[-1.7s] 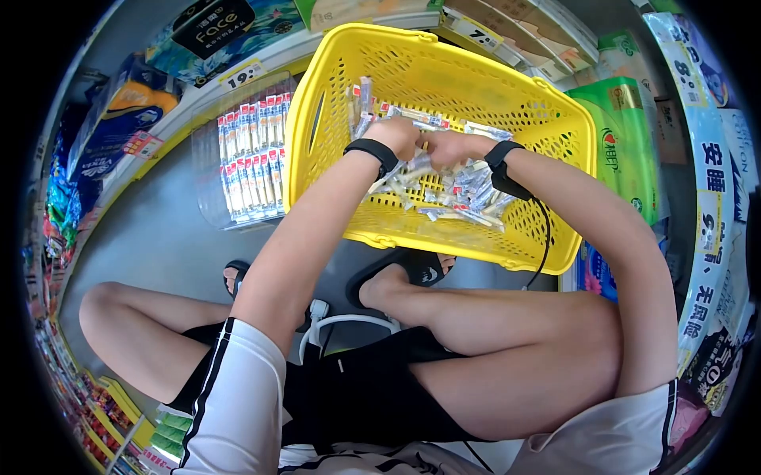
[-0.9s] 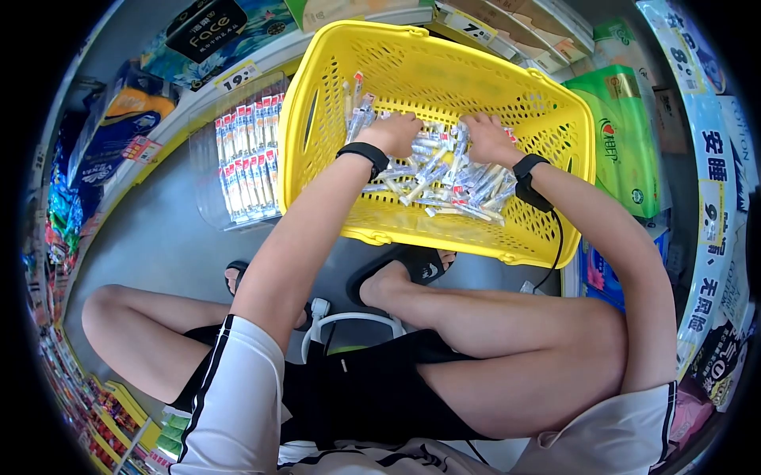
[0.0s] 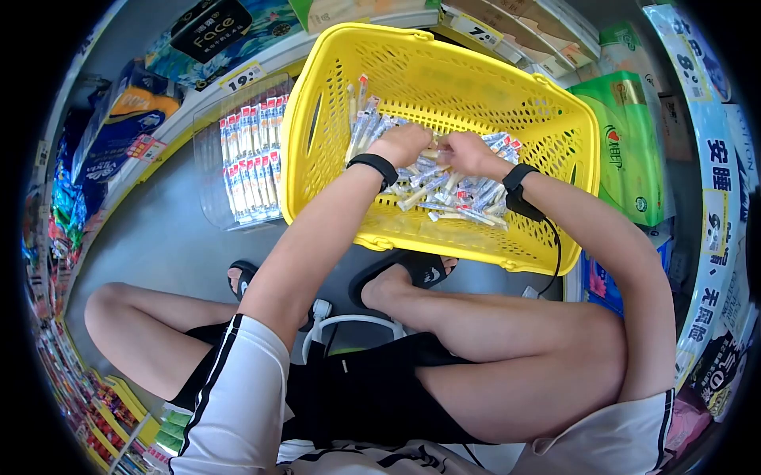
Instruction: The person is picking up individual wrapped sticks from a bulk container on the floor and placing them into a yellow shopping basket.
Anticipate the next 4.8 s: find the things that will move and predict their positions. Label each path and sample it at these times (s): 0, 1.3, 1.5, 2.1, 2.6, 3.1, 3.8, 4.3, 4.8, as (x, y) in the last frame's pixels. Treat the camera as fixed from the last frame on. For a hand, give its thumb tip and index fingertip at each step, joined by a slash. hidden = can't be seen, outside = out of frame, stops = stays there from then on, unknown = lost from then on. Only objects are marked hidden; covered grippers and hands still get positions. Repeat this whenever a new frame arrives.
wrapped cream stick with red tip: hidden (443, 138) (431, 132) (325, 140) (221, 169) (201, 186) (222, 196) (216, 197) hidden
left hand: (412, 144)/(425, 136) (428, 156)/(432, 149) (420, 153)/(424, 139) (319, 184)/(306, 164) (223, 203)/(215, 186) (212, 218)/(193, 208) (241, 203)/(222, 204) (241, 201)/(223, 201) (229, 209)/(216, 198)
right hand: (444, 157)/(442, 150) (440, 121)/(439, 126) (432, 116)/(433, 123) (327, 104)/(334, 112) (206, 140)/(215, 128) (198, 162)/(204, 152) (226, 173)/(226, 168) (213, 176)/(215, 173) (193, 183)/(191, 185)

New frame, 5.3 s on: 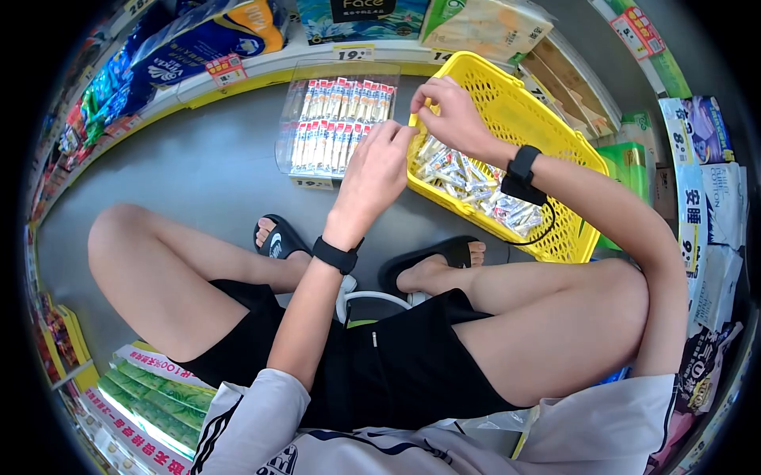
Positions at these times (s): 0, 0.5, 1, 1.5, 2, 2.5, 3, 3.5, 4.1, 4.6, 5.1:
wrapped cream stick with red tip: hidden hidden hidden hidden (480, 167) (510, 147) (507, 132) (443, 111) (326, 109) (291, 130) (292, 138)
left hand: (402, 148)/(411, 129) (450, 145)/(454, 137) (480, 149)/(479, 148) (465, 166)/(474, 167) (474, 164)/(474, 160) (493, 165)/(496, 155) (497, 159)/(491, 142) (438, 142)/(425, 129) (326, 137)/(312, 121) (307, 150)/(285, 136) (320, 151)/(293, 144)
right hand: (423, 105)/(418, 104) (480, 171)/(474, 166) (489, 198)/(472, 181) (479, 197)/(462, 175) (479, 175)/(470, 169) (506, 137)/(496, 150) (511, 114)/(508, 124) (449, 79)/(452, 91) (326, 77)/(334, 83) (297, 105)/(302, 107) (301, 124)/(300, 118)

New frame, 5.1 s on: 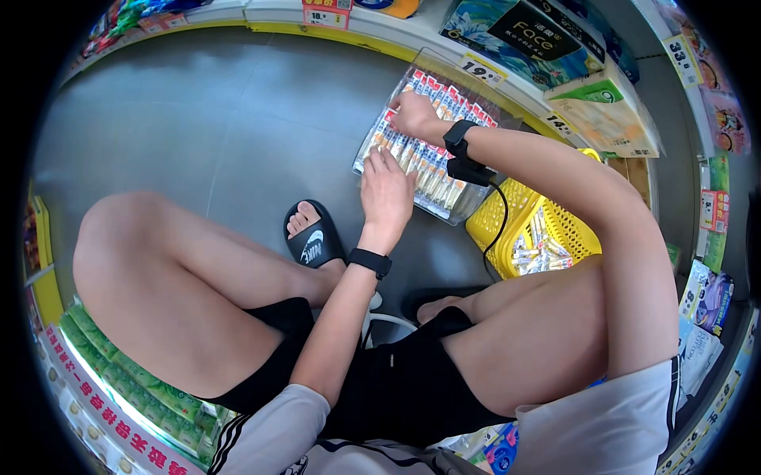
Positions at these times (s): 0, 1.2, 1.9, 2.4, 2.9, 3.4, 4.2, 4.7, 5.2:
wrapped cream stick with red tip: hidden hidden hidden hidden hidden hidden hidden (533, 240) (556, 238)
left hand: (412, 170)/(384, 145) (429, 183)/(409, 157) (411, 172)/(399, 146) (425, 184)/(408, 168) (506, 217)/(524, 208) (576, 243)/(588, 235) (530, 246)/(528, 239) (512, 241)/(520, 232) (542, 228)/(542, 227)
right hand: (394, 119)/(391, 108) (378, 108)/(370, 103) (341, 97)/(339, 95) (365, 128)/(359, 123) (527, 186)/(521, 180) (545, 218)/(543, 216) (522, 264)/(515, 247) (524, 241)/(525, 238) (562, 232)/(554, 236)

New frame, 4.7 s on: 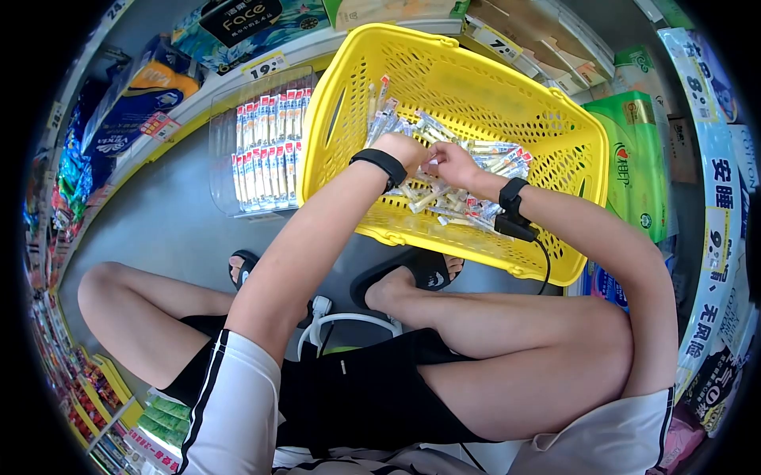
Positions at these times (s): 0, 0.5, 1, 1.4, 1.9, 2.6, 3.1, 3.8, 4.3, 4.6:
wrapped cream stick with red tip: (432, 159) (440, 140) (386, 127) (266, 130) (216, 160) (235, 176) (239, 176) hidden hidden hidden
left hand: (398, 178)/(412, 162) (404, 142)/(415, 140) (364, 148)/(356, 139) (259, 167)/(254, 151) (210, 189)/(202, 178) (254, 204)/(230, 188) (258, 196)/(239, 186) (247, 191)/(231, 181) (238, 183)/(228, 170) (246, 179)/(246, 161)
right hand: (422, 167)/(425, 163) (441, 128)/(441, 138) (398, 93)/(400, 103) (256, 96)/(274, 95) (213, 143)/(222, 135) (234, 157)/(238, 146) (246, 157)/(246, 143) (205, 164)/(211, 157) (196, 161)/(202, 155) (239, 129)/(246, 122)

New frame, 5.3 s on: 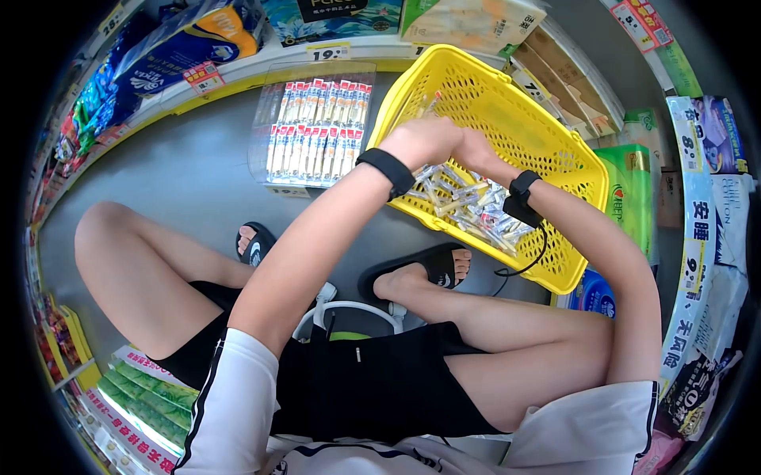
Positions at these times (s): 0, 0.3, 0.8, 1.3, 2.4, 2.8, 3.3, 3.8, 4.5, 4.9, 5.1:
wrapped cream stick with red tip: hidden hidden hidden hidden hidden (392, 127) (305, 124) (272, 122) (284, 102) stops
left hand: (437, 143)/(445, 143) (444, 155)/(444, 152) (437, 166)/(429, 161) (437, 168)/(439, 165) (425, 160)/(441, 159) (380, 164)/(385, 142) (303, 161)/(302, 130) (273, 160)/(267, 133) (286, 142)/(275, 117) (291, 138)/(276, 117) (292, 143)/(277, 120)
right hand: (450, 138)/(446, 139) (446, 177)/(438, 166) (450, 178)/(438, 164) (449, 185)/(439, 173) (444, 143)/(441, 154) (395, 106)/(397, 119) (307, 95)/(324, 95) (273, 100)/(283, 91) (299, 72)/(306, 77) (293, 79)/(299, 80) (284, 85)/(292, 83)

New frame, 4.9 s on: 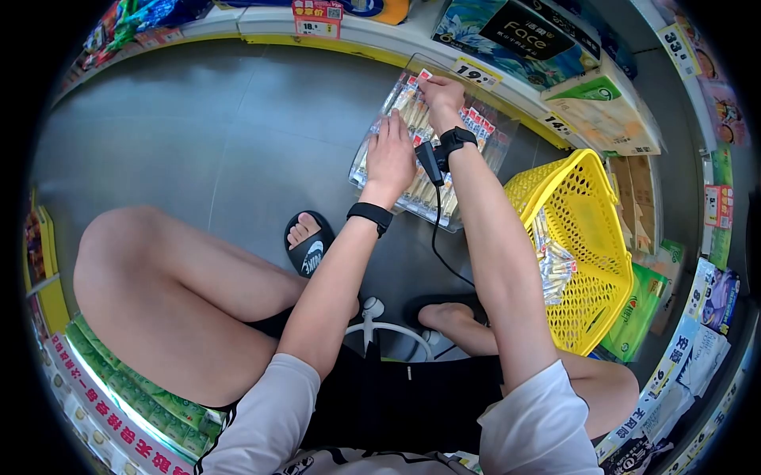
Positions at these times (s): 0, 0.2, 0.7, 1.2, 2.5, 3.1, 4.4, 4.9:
left hand: (407, 148)/(401, 116) (405, 153)/(399, 119) (412, 151)/(400, 117) (422, 147)/(402, 114) (568, 240)/(569, 233) (550, 239)/(548, 233) (526, 243)/(528, 236) (536, 232)/(544, 232)
right hand: (423, 77)/(427, 81) (413, 80)/(421, 81) (408, 83)/(418, 85) (422, 80)/(428, 85) (567, 202)/(570, 197) (546, 236)/(546, 216) (530, 236)/(528, 228) (555, 222)/(550, 223)

